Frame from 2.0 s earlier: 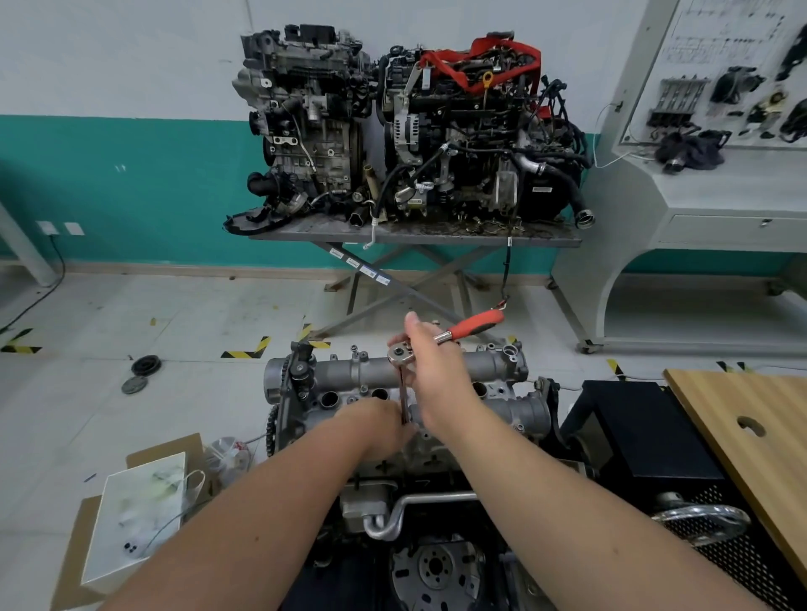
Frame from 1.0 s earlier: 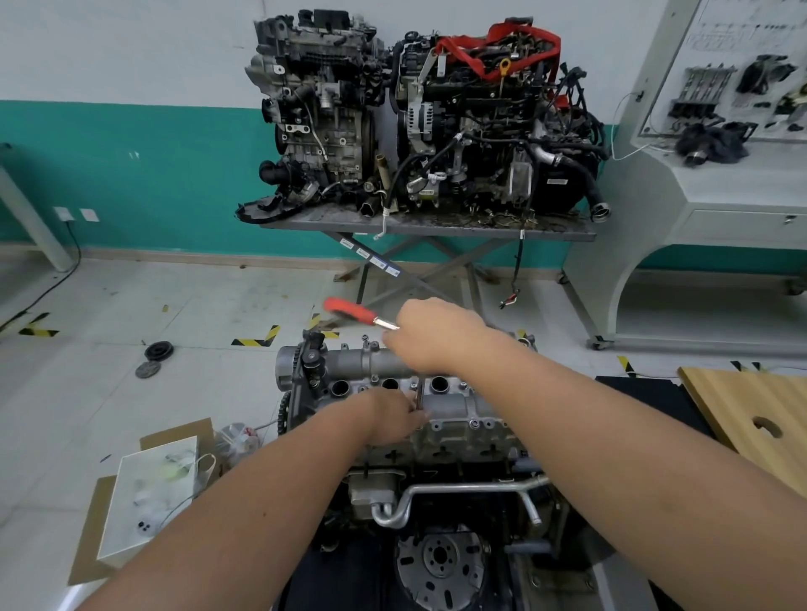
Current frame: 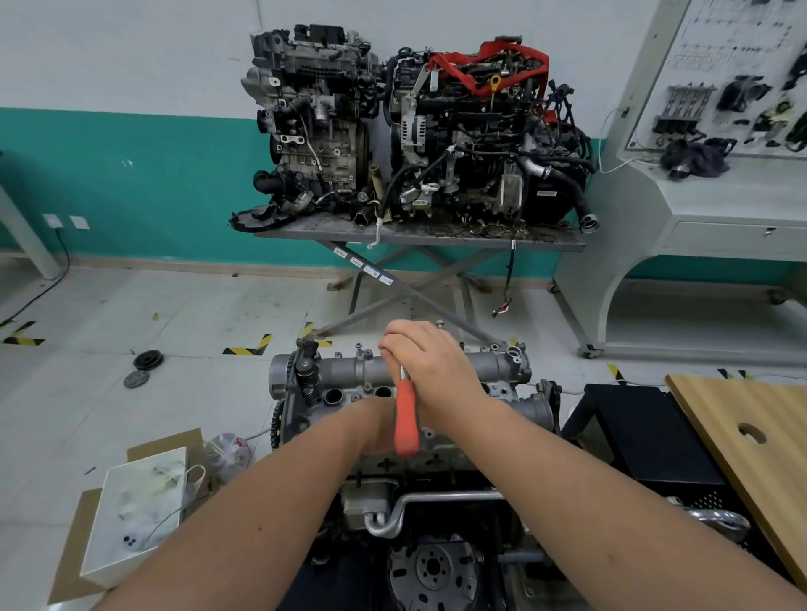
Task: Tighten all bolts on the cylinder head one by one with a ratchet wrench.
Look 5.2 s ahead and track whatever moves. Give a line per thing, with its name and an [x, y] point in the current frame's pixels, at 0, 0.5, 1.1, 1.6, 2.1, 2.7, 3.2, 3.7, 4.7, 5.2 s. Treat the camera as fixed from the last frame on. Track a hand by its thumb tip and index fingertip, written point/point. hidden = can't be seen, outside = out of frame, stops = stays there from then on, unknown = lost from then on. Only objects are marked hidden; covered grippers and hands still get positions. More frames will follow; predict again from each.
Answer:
red-handled ratchet wrench with extension: [405, 389] [452, 316] [390, 383] [376, 384] [453, 315] [380, 381] [350, 355] [444, 364] [465, 338] [390, 388]
left hand: [414, 431]/[402, 415] [418, 419]/[399, 425] [420, 409]/[415, 383] [417, 419]/[401, 428] [418, 422]/[404, 431] [403, 394]/[394, 391] [418, 421]/[405, 424] [410, 425]/[401, 430] [419, 423]/[399, 425] [412, 411]/[411, 388]
right hand: [389, 351]/[386, 347] [396, 320]/[398, 321] [398, 349]/[382, 339] [392, 360]/[388, 364] [406, 313]/[403, 316] [391, 353]/[385, 345] [379, 349]/[386, 340] [401, 326]/[383, 322] [401, 329]/[406, 332] [397, 358]/[390, 351]

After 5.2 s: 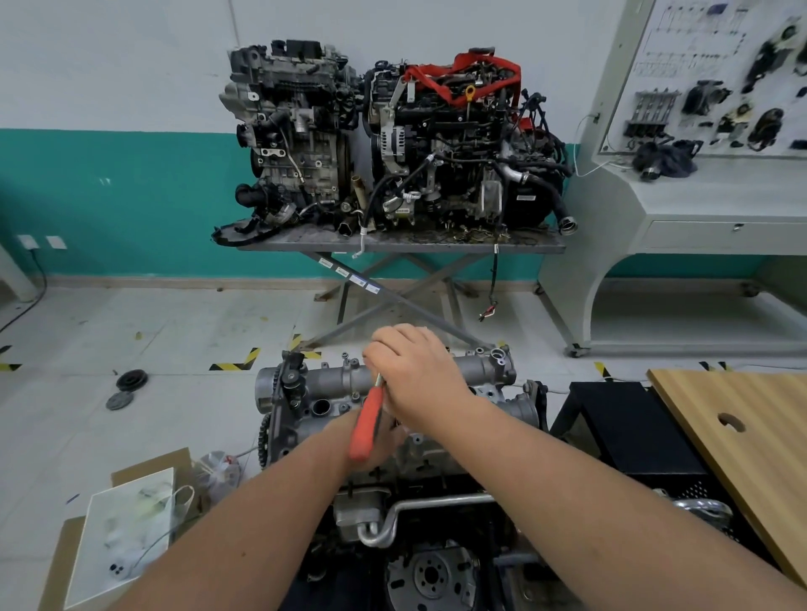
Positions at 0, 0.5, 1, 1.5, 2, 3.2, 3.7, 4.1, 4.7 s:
red-handled ratchet wrench with extension: [376, 396] [349, 348] [443, 332] [388, 393] [367, 326] [367, 327] [424, 323] [421, 323] [406, 294]
left hand: [399, 418]/[397, 394] [409, 427]/[394, 435] [406, 429]/[394, 434] [400, 429]/[397, 410] [409, 427]/[397, 430] [409, 428]/[399, 432] [406, 429]/[387, 431] [410, 431]/[393, 429] [386, 415]/[362, 427]
right hand: [381, 365]/[374, 359] [375, 357]/[393, 362] [402, 322]/[392, 331] [380, 358]/[367, 351] [364, 356]/[366, 368] [368, 363]/[370, 375] [392, 332]/[383, 343] [391, 339]/[387, 345] [377, 307]/[376, 316]

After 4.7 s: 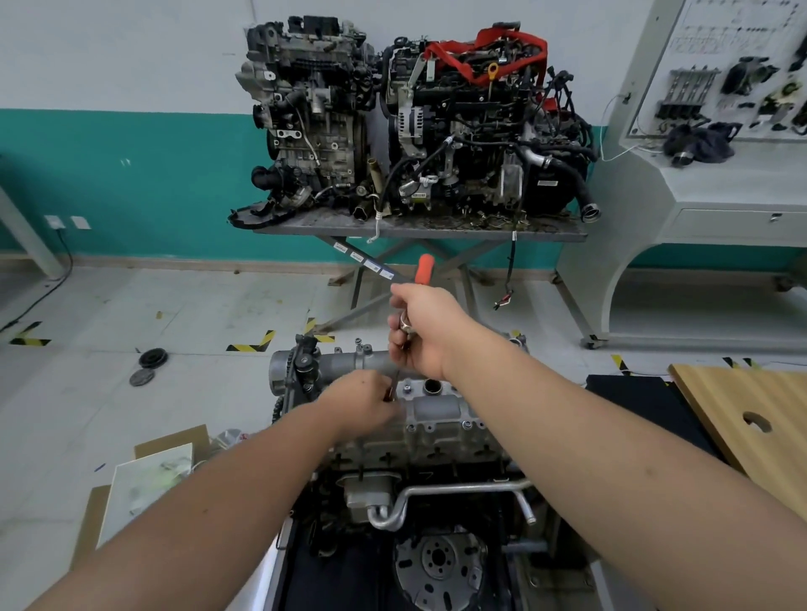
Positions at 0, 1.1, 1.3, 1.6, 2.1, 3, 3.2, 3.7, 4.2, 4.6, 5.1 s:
red-handled ratchet wrench with extension: [421, 281] [330, 289] [326, 290] [312, 299] [364, 301] [280, 333] [270, 342] [301, 310] [375, 294] [364, 360] [279, 348]
left hand: [399, 403]/[374, 414] [359, 404]/[342, 437] [358, 404]/[341, 436] [359, 409]/[341, 430] [355, 412]/[334, 435] [360, 402]/[341, 417] [359, 409]/[339, 432] [360, 407]/[335, 420] [358, 408]/[334, 424] [344, 410]/[345, 414] [358, 405]/[347, 406]
right hand: [392, 293]/[390, 302] [317, 314]/[317, 318] [314, 316]/[315, 322] [303, 326]/[302, 330] [307, 319]/[312, 329] [294, 331]/[316, 325] [293, 328]/[314, 357] [330, 312]/[302, 313] [343, 320]/[341, 309] [315, 334]/[299, 316] [282, 335]/[292, 331]

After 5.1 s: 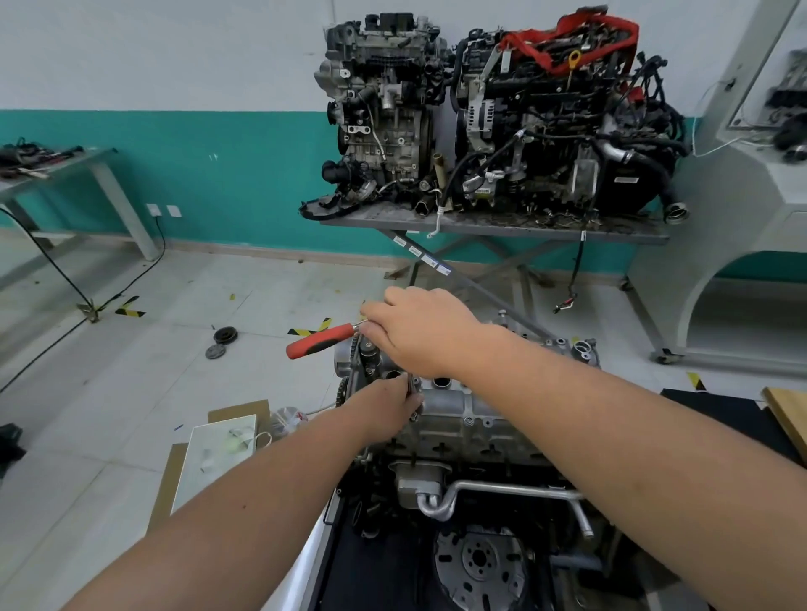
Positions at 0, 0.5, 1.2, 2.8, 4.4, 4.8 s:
red-handled ratchet wrench with extension: [351, 330] [418, 289] [341, 359] [347, 342] [388, 292] [441, 340]
left hand: [418, 392]/[407, 393] [418, 399]/[409, 398] [405, 383]/[390, 372] [419, 393]/[400, 401] [416, 275]/[410, 307] [443, 336]/[416, 335]
right hand: [358, 317]/[365, 314] [384, 317]/[381, 321] [353, 343]/[350, 321] [358, 332]/[365, 312] [380, 320]/[383, 319] [405, 404]/[413, 407]

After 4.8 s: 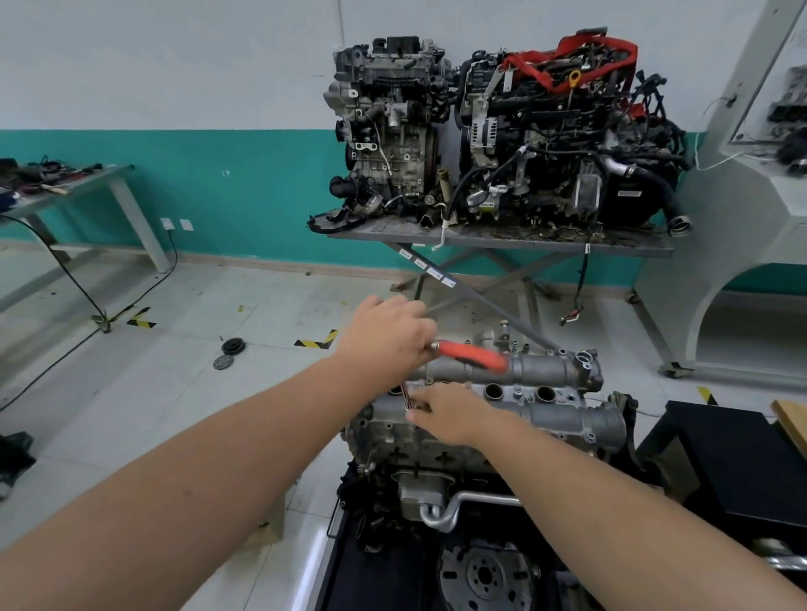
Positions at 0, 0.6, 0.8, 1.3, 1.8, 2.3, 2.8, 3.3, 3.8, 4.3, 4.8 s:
red-handled ratchet wrench with extension: [441, 348] [401, 311] [416, 302] [441, 312] [354, 336] [411, 300] [457, 314] [384, 340] [415, 298] [454, 358] [362, 328]
left hand: [443, 343]/[417, 343] [429, 314]/[435, 325] [428, 328]/[431, 336] [440, 318]/[418, 329] [372, 299]/[417, 310] [412, 329]/[418, 339] [431, 318]/[427, 325] [408, 299]/[440, 310] [415, 322]/[421, 332] [448, 344]/[421, 348] [392, 306]/[424, 316]
right hand: [406, 411]/[415, 415] [407, 411]/[421, 412] [404, 408]/[426, 407] [403, 397]/[419, 400] [406, 391]/[413, 388] [407, 403]/[423, 410] [405, 398]/[415, 404] [415, 389]/[413, 389] [407, 399]/[420, 405] [415, 393]/[420, 393] [412, 402]/[418, 412]

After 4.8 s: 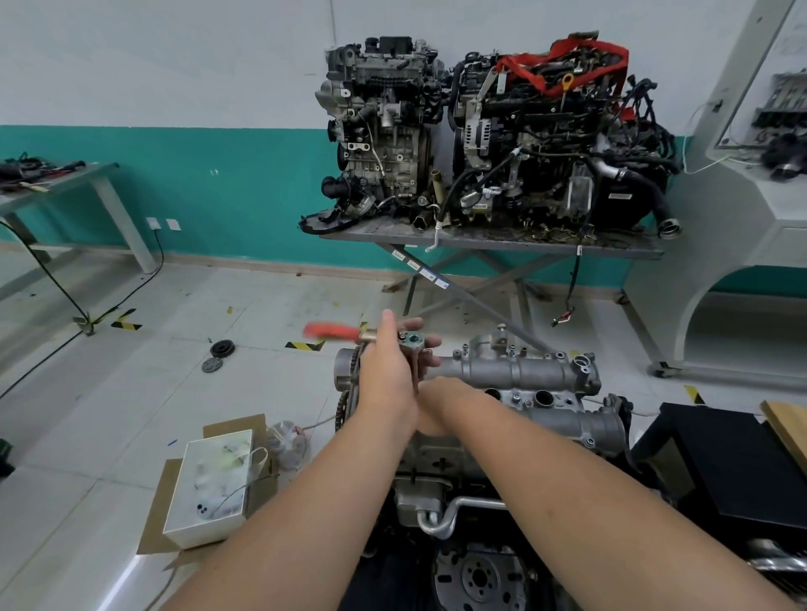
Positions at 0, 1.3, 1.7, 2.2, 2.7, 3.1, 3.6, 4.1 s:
red-handled ratchet wrench with extension: [361, 334] [374, 329] [427, 310] [447, 376] [403, 310] [415, 304] [410, 358] [399, 307]
left hand: [392, 311]/[424, 321] [405, 309]/[435, 322] [420, 335]/[426, 348] [452, 343]/[425, 351] [432, 327]/[434, 339] [417, 331]/[422, 343] [437, 320]/[445, 339] [421, 319]/[425, 335]
right hand: [411, 409]/[417, 418] [409, 399]/[409, 400] [406, 406]/[416, 413] [408, 394]/[411, 395] [412, 402]/[418, 407] [407, 404]/[418, 411] [410, 391]/[406, 391] [404, 403]/[415, 408]

